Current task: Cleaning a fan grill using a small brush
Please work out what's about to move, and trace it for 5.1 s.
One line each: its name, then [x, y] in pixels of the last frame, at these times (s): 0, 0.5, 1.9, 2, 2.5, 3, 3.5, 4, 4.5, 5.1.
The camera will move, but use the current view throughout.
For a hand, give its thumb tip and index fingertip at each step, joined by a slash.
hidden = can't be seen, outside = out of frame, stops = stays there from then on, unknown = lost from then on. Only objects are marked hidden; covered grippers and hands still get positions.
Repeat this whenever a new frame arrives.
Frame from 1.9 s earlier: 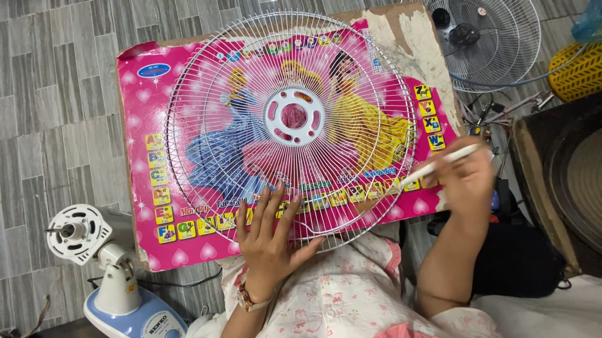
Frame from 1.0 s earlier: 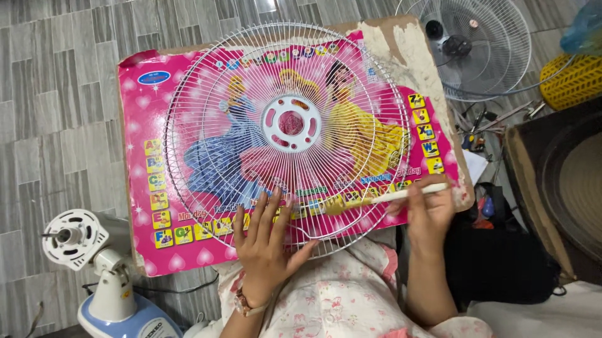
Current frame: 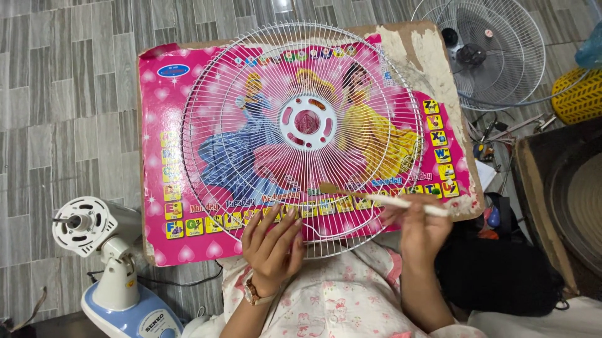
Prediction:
small white-handled brush: [386, 200] [355, 229] [418, 215] [394, 222] [383, 221] [519, 216] [451, 201] [461, 200] [457, 196] [445, 196]
left hand: [299, 232]/[301, 220] [292, 232]/[283, 221] [290, 232]/[290, 220] [290, 232]/[291, 220] [290, 230]/[291, 219] [292, 235]/[293, 221] [361, 250]/[356, 232] [360, 239]/[349, 236] [352, 240]/[344, 234] [350, 239]/[341, 235]
right hand: [410, 208]/[402, 202] [375, 223]/[366, 218] [446, 212]/[448, 205] [419, 218]/[424, 210] [410, 215]/[414, 208] [549, 252]/[537, 227] [486, 195]/[466, 198] [494, 192]/[499, 193] [484, 191]/[487, 192] [472, 186]/[483, 186]

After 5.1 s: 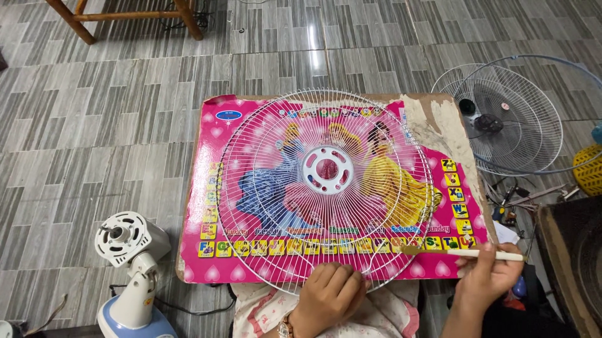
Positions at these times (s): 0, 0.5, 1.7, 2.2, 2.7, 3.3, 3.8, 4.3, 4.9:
white wire fan grill with slotted hub: [327, 169] [327, 170] [352, 170] [350, 169] [350, 169] [350, 168] [348, 169] stops
small white-handled brush: [461, 253] [457, 252] [464, 271] [460, 267] [410, 268] [414, 260] [474, 257] [487, 259] [394, 284]
left hand: [368, 278]/[360, 274] [339, 301]/[337, 265] [366, 277]/[361, 247] [347, 270]/[347, 256] [345, 269]/[346, 255] [346, 269]/[348, 255] [345, 269]/[347, 253] [345, 270]/[347, 254] [350, 281]/[347, 260]
right hand: [487, 245]/[499, 247] [484, 245]/[493, 246] [494, 260]/[503, 265] [485, 256]/[498, 263] [428, 264]/[448, 267] [423, 256]/[450, 254] [487, 252]/[513, 252] [508, 256]/[512, 258] [408, 283]/[403, 281]

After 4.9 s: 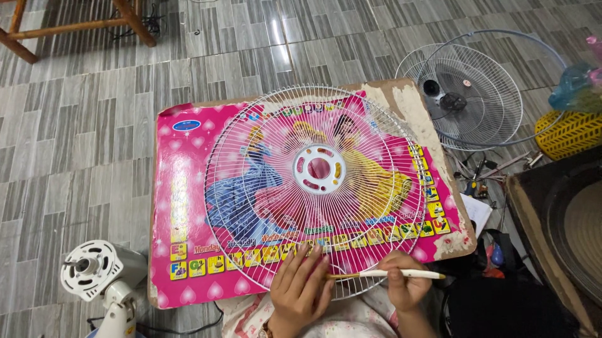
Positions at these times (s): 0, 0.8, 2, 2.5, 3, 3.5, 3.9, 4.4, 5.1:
small white-handled brush: [378, 273] [381, 277] [386, 272] [388, 274] [422, 277] [446, 258] [388, 283] [424, 266] [404, 267]
left hand: [333, 277]/[328, 258] [334, 277]/[328, 256] [333, 276]/[328, 257] [331, 277]/[327, 257] [333, 281]/[325, 259] [323, 279]/[321, 259] [320, 280]/[317, 260] [318, 282]/[316, 262] [337, 280]/[333, 264]
right hand: [391, 271]/[386, 269] [390, 271]/[391, 274] [396, 270]/[395, 269] [403, 269]/[399, 271] [435, 268]/[430, 270] [461, 250]/[459, 253] [399, 279]/[398, 277] [435, 261]/[432, 261] [410, 265]/[409, 263]

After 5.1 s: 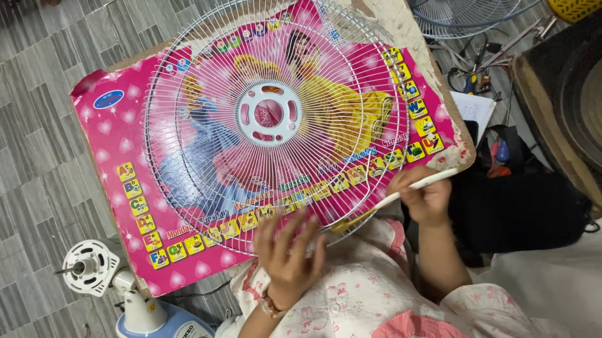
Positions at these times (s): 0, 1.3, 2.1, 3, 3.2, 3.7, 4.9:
white wire fan grill with slotted hub: [268, 114] [226, 118] [244, 121] [242, 119] [246, 121] [255, 118] [254, 116]
small white-handled brush: [395, 196] [384, 170] [377, 195] [360, 202] [348, 215] [404, 171] [407, 167]
left hand: [323, 229]/[314, 216] [276, 227]/[275, 232] [272, 236]/[270, 243] [271, 234]/[269, 240] [277, 237]/[272, 240] [276, 228]/[261, 233] [317, 225]/[300, 202]
right hand: [401, 194]/[401, 190] [417, 166]/[409, 168] [409, 174]/[405, 173] [390, 187]/[386, 183] [368, 207]/[364, 204] [430, 164]/[424, 163] [439, 155]/[436, 153]

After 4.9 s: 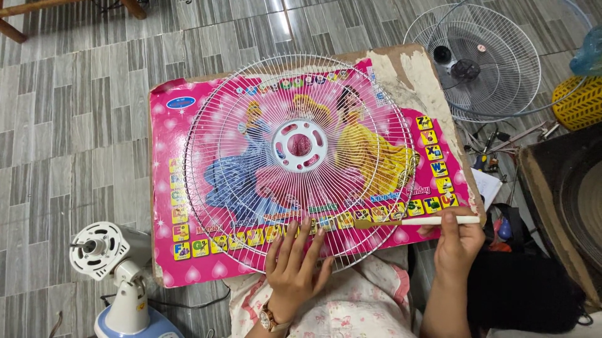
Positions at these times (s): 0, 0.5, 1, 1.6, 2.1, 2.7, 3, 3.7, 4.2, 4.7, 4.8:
small white-handled brush: [419, 221] [415, 216] [414, 216] [424, 227] [414, 224] [419, 222] [418, 222] [433, 215] [416, 222] [408, 228] [408, 230]
left hand: [331, 254]/[321, 228] [326, 252]/[323, 229] [326, 254]/[323, 232] [325, 254]/[324, 231] [326, 255]/[324, 233] [327, 254]/[324, 231] [327, 253]/[324, 231] [326, 258]/[323, 230] [330, 251]/[326, 226] [327, 263]/[325, 244] [321, 261]/[321, 247]
right hand: [449, 215]/[446, 213] [444, 212]/[438, 211] [444, 212]/[440, 211] [461, 215]/[449, 218] [446, 209]/[437, 212] [446, 208]/[439, 211] [449, 205]/[440, 209] [464, 206]/[446, 206] [438, 215]/[435, 213] [433, 222]/[438, 217] [431, 225]/[432, 221]

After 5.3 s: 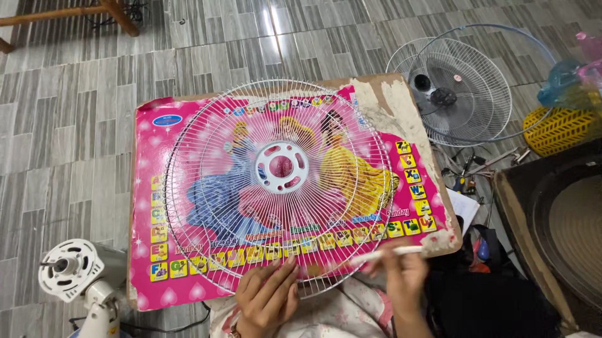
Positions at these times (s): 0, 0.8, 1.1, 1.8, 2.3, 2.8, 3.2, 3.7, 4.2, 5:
white wire fan grill with slotted hub: [281, 167] [281, 168] [283, 168] [282, 167] [286, 166] [284, 167] [286, 168] [285, 176] [286, 181] [285, 181]
small white-handled brush: [365, 257] [374, 253] [389, 240] [394, 242] [360, 266] [374, 254] [378, 257] [394, 244] [400, 250] [393, 250]
left hand: [295, 281]/[296, 270] [296, 280]/[296, 272] [299, 280]/[295, 283] [301, 279]/[298, 283] [301, 277]/[297, 279] [302, 279]/[298, 282] [308, 276]/[303, 275] [310, 280]/[301, 285] [307, 289]/[299, 294] [304, 288]/[296, 292]
right hand: [403, 246]/[403, 242] [399, 246]/[398, 242] [412, 234]/[409, 232] [411, 241]/[411, 235] [383, 256]/[385, 256] [397, 249]/[398, 247] [397, 251]/[398, 247] [408, 245]/[415, 240] [410, 248]/[408, 249] [404, 248]/[401, 251]

